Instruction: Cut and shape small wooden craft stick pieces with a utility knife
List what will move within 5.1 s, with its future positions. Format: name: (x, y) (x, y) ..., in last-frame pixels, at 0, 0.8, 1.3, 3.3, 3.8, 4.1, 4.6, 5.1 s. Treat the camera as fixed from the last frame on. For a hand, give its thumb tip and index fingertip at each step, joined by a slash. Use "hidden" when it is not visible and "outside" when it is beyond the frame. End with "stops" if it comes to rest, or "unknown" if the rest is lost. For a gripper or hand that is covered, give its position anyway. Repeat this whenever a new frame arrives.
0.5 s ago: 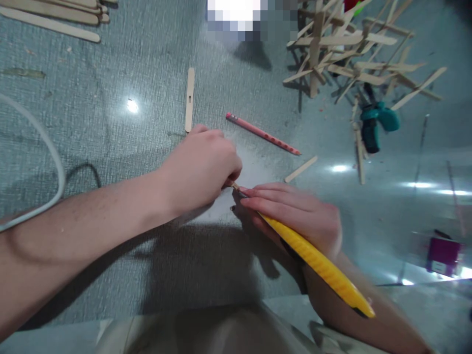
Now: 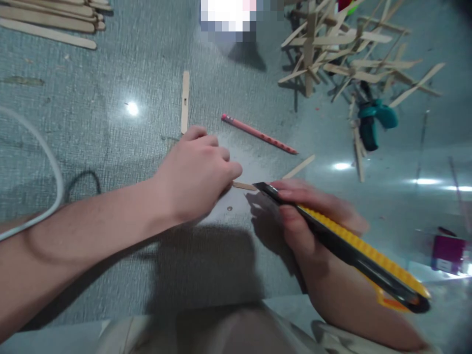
yellow and black utility knife: (336, 241) (349, 250) (317, 238) (284, 248) (283, 249) (280, 248) (276, 246) (284, 246)
left hand: (222, 175)/(218, 187) (213, 185)/(209, 200) (224, 186)/(216, 195) (208, 182)/(210, 194) (212, 181)/(210, 197) (211, 181)/(209, 195) (205, 183)/(213, 195) (210, 182)/(214, 194)
right hand: (278, 208)/(274, 199) (263, 203)/(260, 198) (259, 200)/(253, 202) (250, 208)/(246, 214) (243, 208)/(242, 211) unknown

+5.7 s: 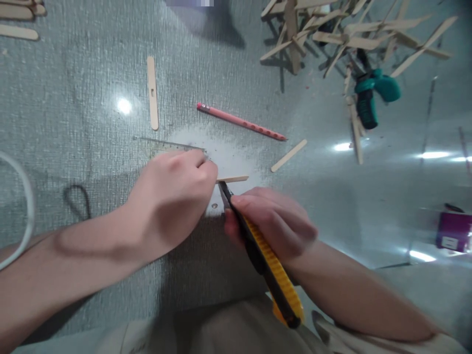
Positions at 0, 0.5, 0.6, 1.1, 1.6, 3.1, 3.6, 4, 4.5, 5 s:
yellow and black utility knife: (262, 253) (271, 261) (270, 260) (288, 277) hidden (339, 281) (352, 268) (343, 251) (312, 244) (294, 254)
thin notched wooden craft stick: (226, 180) (231, 182) (230, 179) (230, 159) (244, 176) (241, 193) (234, 181) (223, 183) stops
left hand: (188, 183)/(193, 196) (192, 185)/(197, 195) (196, 187)/(200, 195) (205, 172)/(209, 181) (220, 189)/(221, 200) (216, 203)/(214, 215) (218, 191)/(227, 189) (208, 193)/(207, 199) (213, 193)/(197, 210) (210, 195)/(199, 214)
right hand: (228, 211)/(227, 211) (239, 218)/(235, 217) (237, 215)/(234, 216) (248, 234)/(252, 241) unknown

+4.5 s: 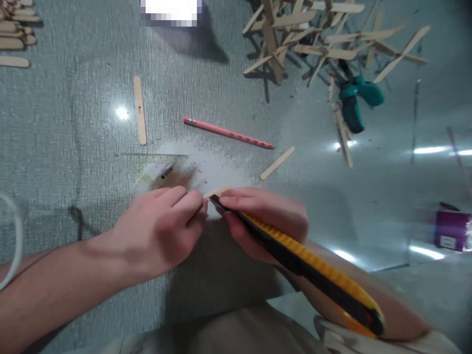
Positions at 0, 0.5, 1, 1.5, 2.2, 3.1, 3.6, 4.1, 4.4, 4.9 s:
yellow and black utility knife: (294, 258) (278, 267) (287, 263) (297, 239) (284, 263) (286, 260) (315, 245) (299, 243) (306, 237) (296, 242)
thin notched wooden craft stick: (210, 195) (213, 194) (210, 190) (204, 205) (203, 204) (201, 205) (202, 207) (205, 209) (203, 213) (202, 206)
left hand: (202, 205)/(188, 222) (200, 207)/(190, 226) (201, 200)/(188, 214) (192, 214)/(219, 186) (200, 218)/(221, 188) (199, 216)/(218, 187) (204, 195)/(204, 191) (201, 189)/(197, 198) (198, 195)/(198, 205) (205, 223)/(212, 182)
right hand: (228, 212)/(217, 215) (221, 221)/(213, 218) (226, 218)/(220, 215) (227, 214)/(221, 217) (214, 224)/(204, 233) (217, 222)/(212, 232) (239, 210)/(229, 208) (227, 214)/(224, 213) (230, 214)/(227, 211) (226, 219)/(217, 221)

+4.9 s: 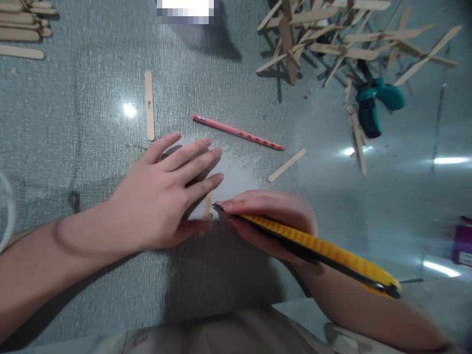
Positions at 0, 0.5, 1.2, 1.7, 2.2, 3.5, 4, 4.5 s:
yellow and black utility knife: (306, 246) (300, 249) (295, 257) (336, 273) (264, 282) (225, 260) (220, 247) (216, 234)
thin notched wooden craft stick: (207, 205) (206, 207) (206, 208) (203, 190) (208, 201) (211, 203) (210, 200) (209, 195)
left hand: (209, 222)/(218, 180) (199, 222)/(224, 181) (202, 221)/(224, 182) (187, 197)/(186, 202) (182, 203)/(184, 212) (187, 209)/(186, 216) (191, 212)/(191, 221) (194, 211)/(198, 207)
right hand: (231, 219)/(223, 220) (227, 221)/(215, 225) (221, 224)/(208, 234) (248, 219)/(246, 213) (280, 280)/(248, 228) (229, 263)/(212, 226) (231, 257)/(211, 228) (227, 250)/(210, 224)

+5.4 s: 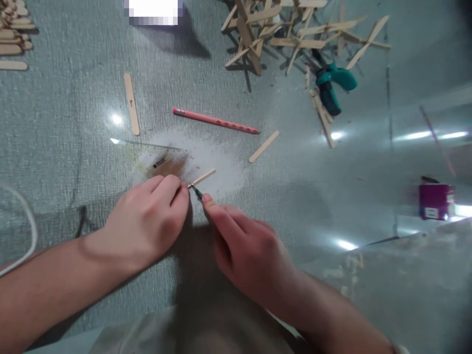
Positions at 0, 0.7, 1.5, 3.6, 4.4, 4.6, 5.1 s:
yellow and black utility knife: (209, 211) (258, 190) (250, 194) (331, 215) (240, 251) (239, 253) (235, 252)
thin notched wooden craft stick: (197, 181) (213, 203) (202, 207) (201, 195) (202, 195) (201, 194) (200, 190)
left hand: (177, 194)/(178, 200) (197, 204)/(201, 213) (202, 212)/(195, 217) (187, 201)/(187, 205) (191, 199)/(182, 210) (190, 196)/(181, 212) (190, 191)/(182, 208)
right hand: (219, 226)/(197, 201) (237, 192)/(249, 163) (223, 200)/(243, 168) (248, 237)/(257, 209) (214, 231)/(209, 221) (213, 232)/(208, 225) (212, 230)/(206, 227)

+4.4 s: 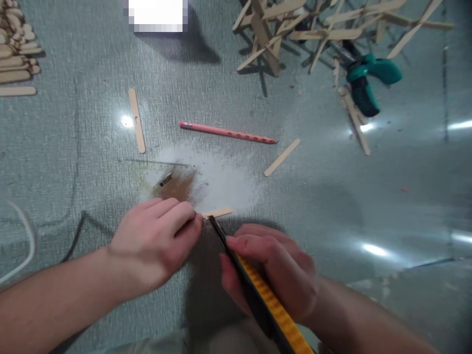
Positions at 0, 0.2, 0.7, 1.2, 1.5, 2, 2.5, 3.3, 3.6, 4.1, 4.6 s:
yellow and black utility knife: (254, 290) (254, 292) (249, 291) (260, 287) (259, 283) (256, 281) (253, 282) (248, 290) (247, 291) (258, 293) (322, 273)
thin notched wooden craft stick: (211, 214) (211, 214) (209, 212) (209, 208) (209, 207) (210, 208) (210, 207) (208, 209) (210, 209) (208, 208) (203, 221)
left hand: (200, 222)/(190, 229) (198, 219)/(189, 232) (198, 215)/(190, 229) (198, 214)/(195, 217) (193, 208)/(190, 217) (191, 210)/(188, 223) (191, 206)/(187, 223) (193, 210)/(191, 222) (189, 211)/(189, 226) (191, 209)/(186, 227) (190, 216)/(216, 211)
right hand: (225, 258)/(219, 253) (224, 259)/(218, 257) (222, 257)/(216, 260) (223, 243)/(216, 235) (222, 234)/(215, 229) (221, 238)/(212, 229) (220, 236)/(211, 228) (219, 242)/(208, 233) (218, 243)/(208, 233) (226, 244)/(218, 235) (243, 234)/(239, 236)

